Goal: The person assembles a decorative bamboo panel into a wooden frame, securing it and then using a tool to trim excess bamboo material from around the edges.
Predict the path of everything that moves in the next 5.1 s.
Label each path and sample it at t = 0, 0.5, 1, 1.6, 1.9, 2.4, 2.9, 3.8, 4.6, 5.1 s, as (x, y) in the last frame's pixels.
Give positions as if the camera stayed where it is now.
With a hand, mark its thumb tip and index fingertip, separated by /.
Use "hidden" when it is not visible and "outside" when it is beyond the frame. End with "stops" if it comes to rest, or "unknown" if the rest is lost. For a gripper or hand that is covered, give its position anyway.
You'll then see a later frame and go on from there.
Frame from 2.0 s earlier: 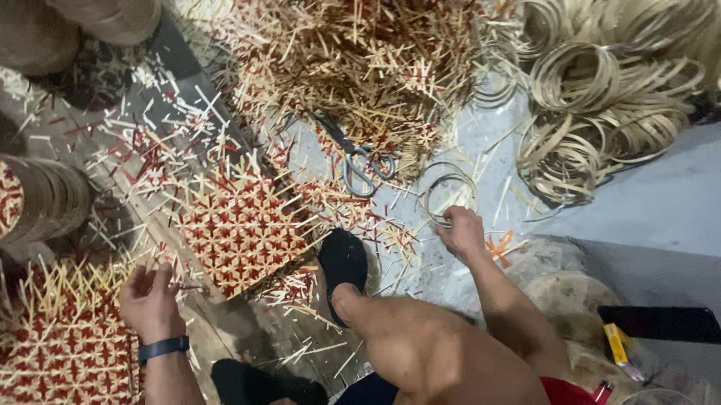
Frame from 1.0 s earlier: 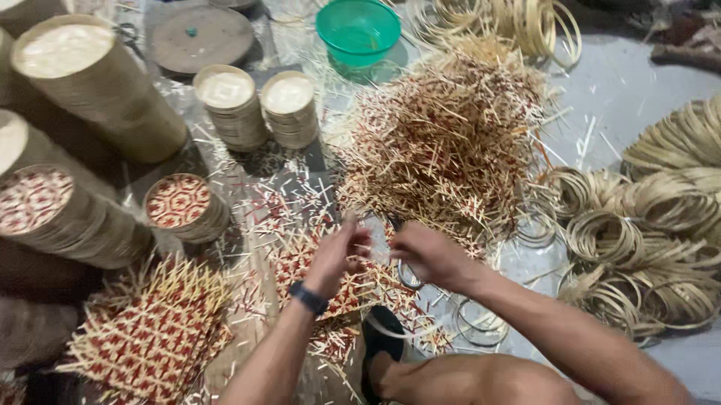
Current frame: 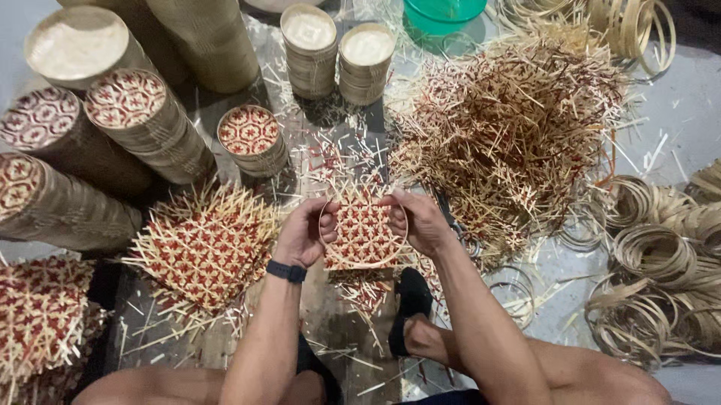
thin bamboo ring: (363, 230) (360, 234) (352, 234) (354, 234) (355, 238) (356, 238) (353, 244) (365, 239) (360, 239) (358, 243)
left hand: (323, 200)/(332, 211) (331, 196)/(323, 212) (324, 222)/(324, 217) (328, 234)/(322, 229) (328, 239)/(322, 233) (328, 239)/(321, 234) (326, 244)/(319, 239) (361, 209)/(360, 205) (359, 206)/(349, 212) (356, 209)/(351, 213)
right hand: (393, 190)/(382, 205) (378, 191)/(391, 214) (379, 221)/(384, 220) (380, 228)/(383, 225) (381, 230)/(384, 227) (383, 230)/(385, 227) (380, 239)/(383, 236) (350, 260)/(354, 281) (364, 240)/(366, 254) (372, 218)/(377, 230)

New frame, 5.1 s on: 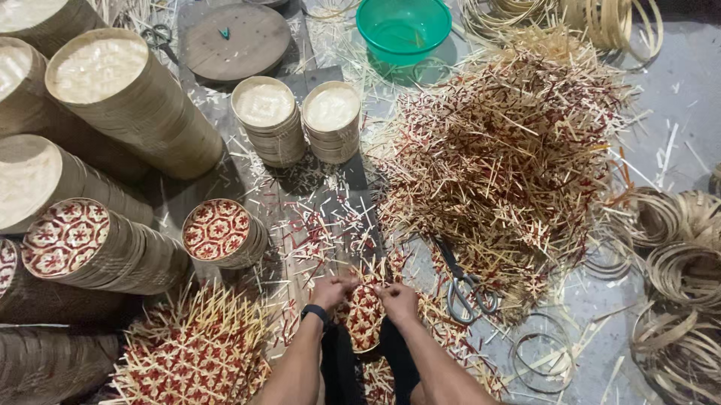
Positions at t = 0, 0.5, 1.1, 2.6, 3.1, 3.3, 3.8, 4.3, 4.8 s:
thin bamboo ring: (365, 318) (357, 320) (357, 314) (362, 325) (370, 300) (367, 303) (372, 301) (376, 303) (381, 309)
red and cream woven bamboo panel: (365, 315) (359, 321) (358, 311) (366, 325) (374, 304) (371, 307) (374, 303) (377, 306) (383, 315)
large grey-handled scissors: (463, 283) (463, 283) (463, 283) (463, 283) (469, 298) (470, 309) (445, 311) (420, 297) (418, 298)
round wooden mold block: hidden hidden hidden (360, 323) (369, 298) (367, 302) (371, 301) (375, 303) (379, 309)
left hand: (355, 283)/(353, 287) (334, 301)/(327, 301) (329, 303)/(325, 313) (379, 338)/(358, 307) (382, 321)/(375, 294) (380, 311)/(358, 291) (393, 314)/(367, 290) (397, 316)/(375, 291) (387, 327)/(387, 296)
right hand: (374, 289)/(382, 299) (341, 287)/(355, 288) (353, 272)/(359, 275) (457, 317)/(472, 292) (468, 313)/(474, 298) (471, 341)/(465, 328) (443, 328)/(456, 312) (427, 310)/(443, 293) (436, 301)/(442, 292)

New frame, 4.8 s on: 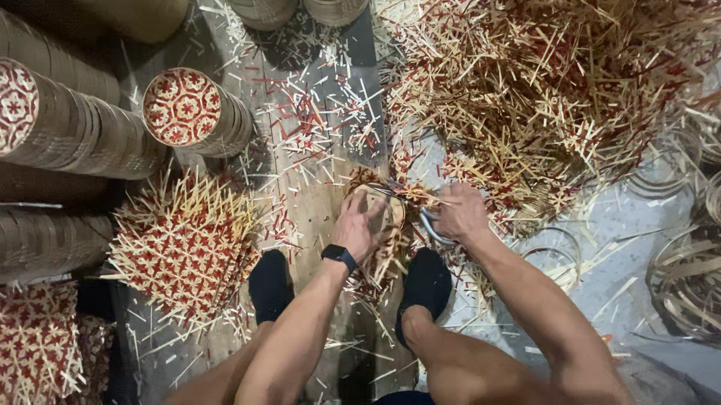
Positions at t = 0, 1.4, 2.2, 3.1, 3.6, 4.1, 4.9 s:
thin bamboo ring: (374, 211) (365, 213) (368, 215) (367, 217) (370, 221) (370, 224) (376, 231)
red and cream woven bamboo panel: (377, 214) (367, 213) (371, 215) (370, 217) (372, 222) (372, 225) (377, 233)
large grey-handled scissors: (419, 204) (425, 203) (415, 198) (412, 196) (408, 201) (465, 192) (451, 203)
round wooden mold block: (372, 211) (365, 214) (366, 215) (365, 217) (370, 223) (369, 223) (376, 233)
left hand: (378, 231)/(383, 199) (382, 234)/(366, 198) (381, 235)/(367, 197) (378, 236)/(375, 203) (379, 246)/(389, 218) (362, 206)/(352, 188) (369, 196)/(364, 196)
right hand: (438, 211)/(448, 201) (445, 210)/(452, 199) (436, 211)/(447, 199) (443, 210)/(446, 208) (434, 226)/(453, 204) (463, 209)/(490, 206) (399, 220)/(402, 219)

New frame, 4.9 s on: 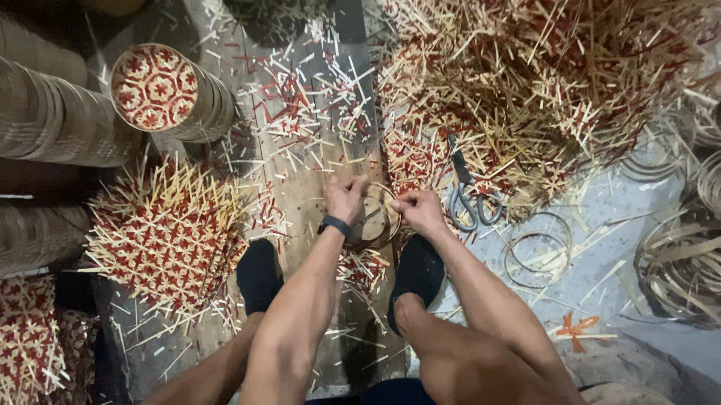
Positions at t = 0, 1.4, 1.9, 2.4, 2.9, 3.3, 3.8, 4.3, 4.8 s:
thin bamboo ring: (370, 213) (363, 205) (372, 202) (372, 196) (327, 212) (356, 217) (358, 216) (358, 221) (364, 227)
red and cream woven bamboo panel: (371, 215) (363, 203) (374, 197) (373, 193) (327, 212) (356, 217) (358, 216) (358, 221) (364, 227)
round wooden mold block: (370, 215) (370, 208) (381, 207) (393, 209) (464, 201) (466, 209) stops
left hand: (363, 177)/(357, 176) (348, 226)/(347, 214) (359, 192)/(359, 183) (348, 181)/(354, 194) (293, 187)/(291, 188) (330, 211)/(324, 200) (334, 208)/(326, 198) (334, 218)/(330, 206) (337, 209)/(333, 199)
right hand: (393, 202)/(396, 201) (385, 220)/(399, 205) (367, 220)/(387, 205) (376, 224)/(397, 204) (441, 213)/(484, 187) (389, 206)/(395, 198) (388, 210)/(392, 209) (390, 211)/(391, 213) (394, 209)/(385, 210)

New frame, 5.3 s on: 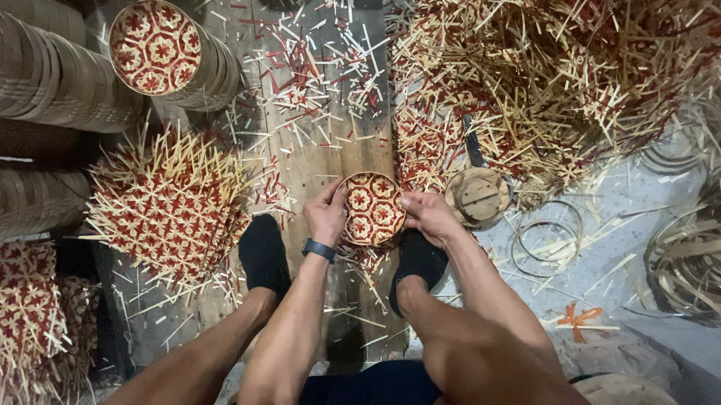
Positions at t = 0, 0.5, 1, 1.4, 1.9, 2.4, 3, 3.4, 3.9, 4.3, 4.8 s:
thin bamboo ring: (371, 208) (361, 199) (348, 179) (131, 26) (144, 36) stops
red and cream woven bamboo panel: (371, 208) (361, 199) (348, 179) (131, 26) (144, 36) stops
round wooden mold block: (478, 197) (478, 197) (478, 197) (478, 197) (478, 197) (476, 197) (369, 177) (354, 169) (354, 169) (354, 169) hidden
red and cream woven bamboo panel: (167, 208) (167, 208) (167, 208) (167, 208) (167, 208) (167, 208) (167, 208) (167, 208) (151, 202) (90, 224) (359, 183)
left hand: (343, 189)/(339, 178) (338, 180)/(330, 170) (325, 210)/(338, 194) (166, 82)/(173, 69) (171, 89)/(176, 73) (195, 101)/(187, 68) (342, 183)/(334, 167) (211, 229)/(151, 193) (153, 205)/(156, 198) (172, 206)/(173, 204) (349, 205)/(332, 180)
right hand: (403, 199)/(395, 197) (416, 194)/(410, 193) (403, 209)/(405, 207) (406, 214)/(408, 213) (406, 217)/(408, 214) (456, 209)/(499, 179) (393, 188)/(391, 181) (399, 199)/(396, 200) (400, 197)/(397, 200) (413, 182)/(404, 186) (403, 180)/(406, 171)

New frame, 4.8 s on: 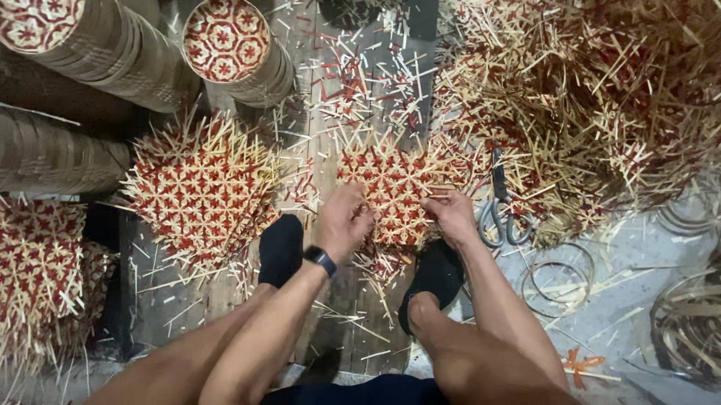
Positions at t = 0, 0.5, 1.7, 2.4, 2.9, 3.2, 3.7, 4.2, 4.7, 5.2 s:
red and cream woven bamboo panel: (389, 194) (390, 195) (378, 214) stops
thin bamboo ring: hidden hidden (536, 292) (494, 290) (388, 296) (373, 276) (369, 227) (377, 236) (379, 213) (382, 210)
left hand: (370, 217)/(358, 192) (350, 200)/(340, 196) (305, 190)/(282, 172) (435, 220)/(443, 233) (341, 193)/(343, 266) (324, 181)/(340, 237) (316, 168)/(328, 182) (347, 175)/(337, 194) (346, 185)/(340, 188) (350, 199)/(349, 188)
right hand: (422, 201)/(425, 193) (431, 203)/(440, 191) (545, 317)/(541, 318) (545, 235)/(546, 226) (349, 273)/(366, 260) (341, 249)/(360, 247) (430, 185)/(408, 198) (412, 186)/(419, 217) (408, 204)/(412, 198) (414, 202)/(416, 198)

